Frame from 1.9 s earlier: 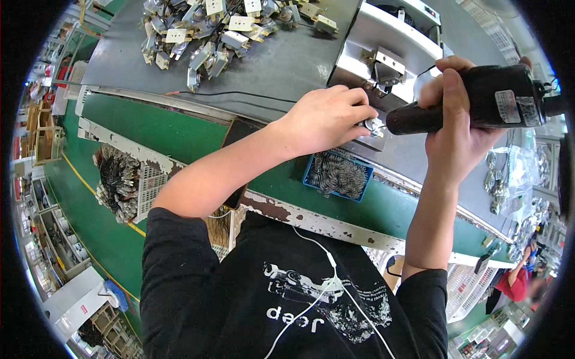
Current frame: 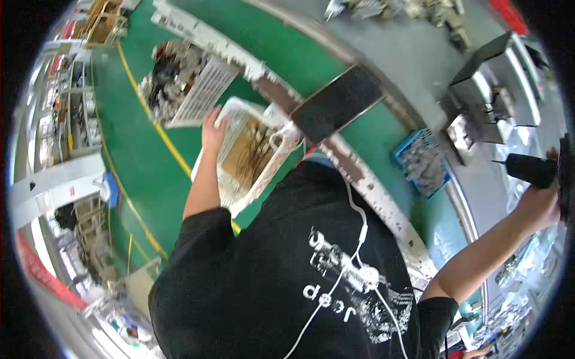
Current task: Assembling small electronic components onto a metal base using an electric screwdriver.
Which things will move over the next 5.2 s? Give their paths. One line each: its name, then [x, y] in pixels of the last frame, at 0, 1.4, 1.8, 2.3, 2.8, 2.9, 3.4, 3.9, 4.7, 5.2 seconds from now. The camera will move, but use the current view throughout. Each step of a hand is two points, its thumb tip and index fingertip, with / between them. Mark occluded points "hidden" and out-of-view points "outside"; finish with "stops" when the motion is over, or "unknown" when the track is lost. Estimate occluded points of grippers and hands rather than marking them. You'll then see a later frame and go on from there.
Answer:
black electric screwdriver: [539, 171] [557, 144] [557, 144] [557, 144] [557, 144] [557, 144] [557, 144] [552, 175] [541, 170] [539, 159]
metal thermostat with long wire: hidden [485, 167] [504, 193] [488, 155] [464, 132] [464, 135] [464, 141] stops
left hand: [223, 113]/[217, 103] [468, 146]/[497, 146] [450, 91]/[468, 93] [400, 61]/[404, 54] [442, 117]/[442, 111] [441, 117]/[440, 112] [450, 138]/[465, 133] [453, 145]/[467, 141] stops

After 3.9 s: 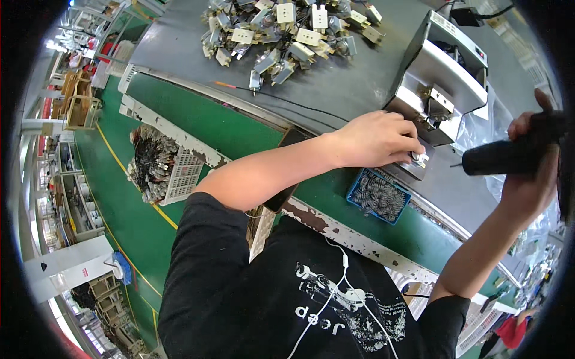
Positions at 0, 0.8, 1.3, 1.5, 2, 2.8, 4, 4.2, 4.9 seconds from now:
black electric screwdriver: [517, 153] [502, 153] [496, 144] [494, 145] [497, 153] [521, 186] [488, 125] [492, 132] [511, 120]
metal thermostat with long wire: [415, 158] [415, 156] [416, 155] [416, 156] [414, 157] [421, 156] [413, 154] [415, 154] [401, 144]
left hand: [406, 162]/[418, 152] [407, 162]/[415, 151] [408, 160]/[418, 150] [408, 164]/[416, 152] [407, 164]/[417, 153] [419, 139]/[425, 125] [403, 159]/[405, 141] [407, 158]/[410, 141] [389, 149]/[401, 131]
right hand: [544, 139]/[536, 93] [495, 128]/[520, 101] [485, 119]/[510, 97] [479, 120]/[486, 102] [493, 147]/[506, 105] [542, 161]/[551, 125] [448, 111]/[512, 67] [450, 119]/[516, 71] [417, 159]/[419, 144]

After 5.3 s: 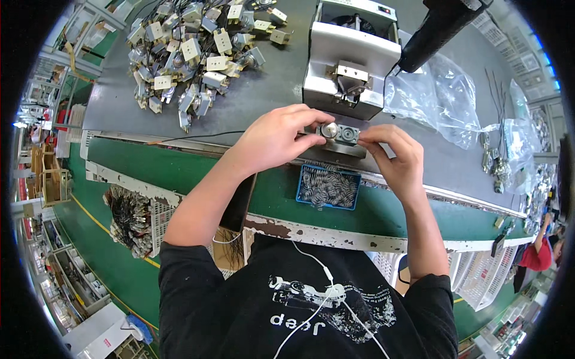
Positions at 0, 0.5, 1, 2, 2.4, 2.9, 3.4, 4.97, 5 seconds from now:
black electric screwdriver: [442, 27] [442, 27] [442, 27] [442, 27] [442, 27] [442, 27] [442, 27] [422, 93] [420, 93]
metal thermostat with long wire: [340, 134] [340, 134] [340, 135] [341, 136] [341, 136] [340, 135] [338, 136] [352, 136] [352, 136]
left hand: [321, 142]/[330, 120] [316, 142]/[326, 120] [318, 147]/[326, 127] [321, 147]/[330, 128] [321, 149]/[330, 129] [320, 146]/[332, 126] [318, 150]/[328, 129] [344, 143]/[347, 127] [344, 143]/[347, 128]
right hand: [365, 143]/[365, 133] [387, 152]/[385, 144] [365, 182]/[356, 170] [449, 126]/[455, 125] [451, 126]/[458, 127] [405, 146]/[403, 135] [355, 128]/[356, 127] [413, 69]/[450, 13] [410, 72]/[448, 14]

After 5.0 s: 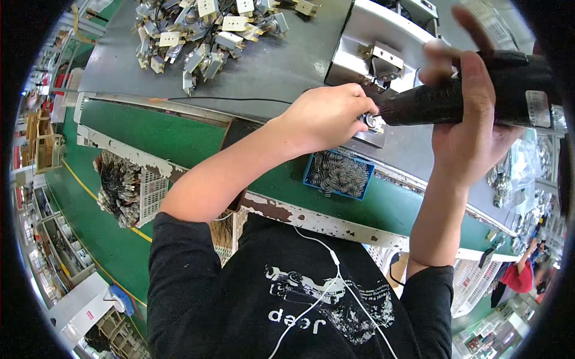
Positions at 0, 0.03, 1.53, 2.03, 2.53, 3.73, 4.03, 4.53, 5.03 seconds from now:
black electric screwdriver: [472, 94] [470, 94] [451, 75] [450, 75] [445, 73] [478, 58] [470, 51] [468, 48] [477, 62]
right hand: [472, 68]/[507, 29] [469, 70]/[505, 29] [425, 55]/[477, 15] [411, 57]/[474, 6] [400, 54]/[469, 8] unknown

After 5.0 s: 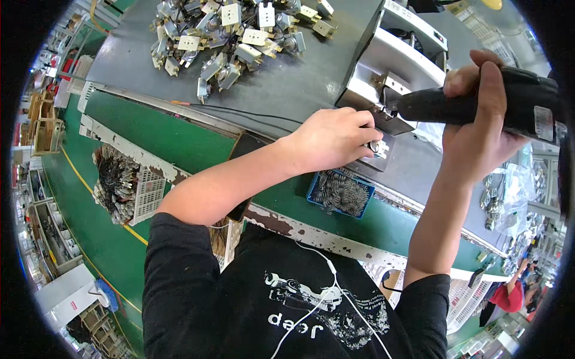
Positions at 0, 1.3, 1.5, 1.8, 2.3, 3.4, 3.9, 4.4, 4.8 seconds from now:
black electric screwdriver: [481, 102] [466, 64] [472, 101] [473, 135] [468, 136] [476, 146] [477, 137] [478, 129] [489, 127]
metal thermostat with long wire: [376, 147] [377, 148] [376, 147] [376, 146] [375, 147] [374, 158] [191, 105] hidden hidden
metal thermostat with long wire: [296, 42] [296, 42] [296, 42] [296, 42] [296, 42] [296, 42] [291, 38] [285, 34] [280, 31]
left hand: [366, 155]/[374, 140] [366, 154]/[375, 139] [368, 153]/[374, 138] [369, 153]/[373, 137] [370, 155]/[374, 138] [364, 164]/[374, 151] [190, 108]/[191, 88] [150, 190]/[142, 187] [288, 45]/[299, 31]
right hand: [486, 70]/[479, 55] [447, 26]/[474, 15] [466, 71]/[469, 53] [468, 109]/[466, 97] [450, 110]/[474, 88] [482, 129]/[476, 86] unknown

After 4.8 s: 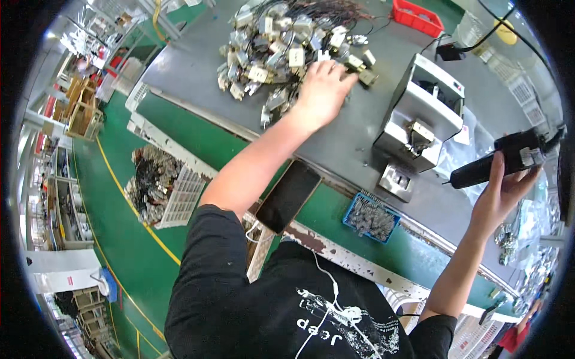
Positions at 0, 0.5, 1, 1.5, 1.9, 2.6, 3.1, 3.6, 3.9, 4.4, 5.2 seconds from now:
black electric screwdriver: [499, 162] [492, 131] [492, 131] [492, 131] [492, 131] [492, 131] [496, 164] [479, 168] [477, 166] [473, 162] [476, 167]
metal thermostat with long wire: [337, 77] [397, 193] [471, 211] [411, 177] [398, 176] [406, 184] stops
left hand: [340, 89]/[350, 78] [383, 206]/[403, 180] [381, 158]/[403, 156] [364, 166]/[367, 159] [368, 169]/[370, 163] [394, 188]/[408, 177] stops
right hand: [503, 155]/[529, 148] [380, 195]/[392, 144] [470, 203]/[464, 189] [407, 190]/[415, 166] [405, 188]/[406, 169] [510, 164]/[528, 157] [528, 173]/[534, 129] [469, 143]/[477, 127] [456, 147]/[465, 131] [453, 153]/[452, 134] [458, 159]/[455, 145]

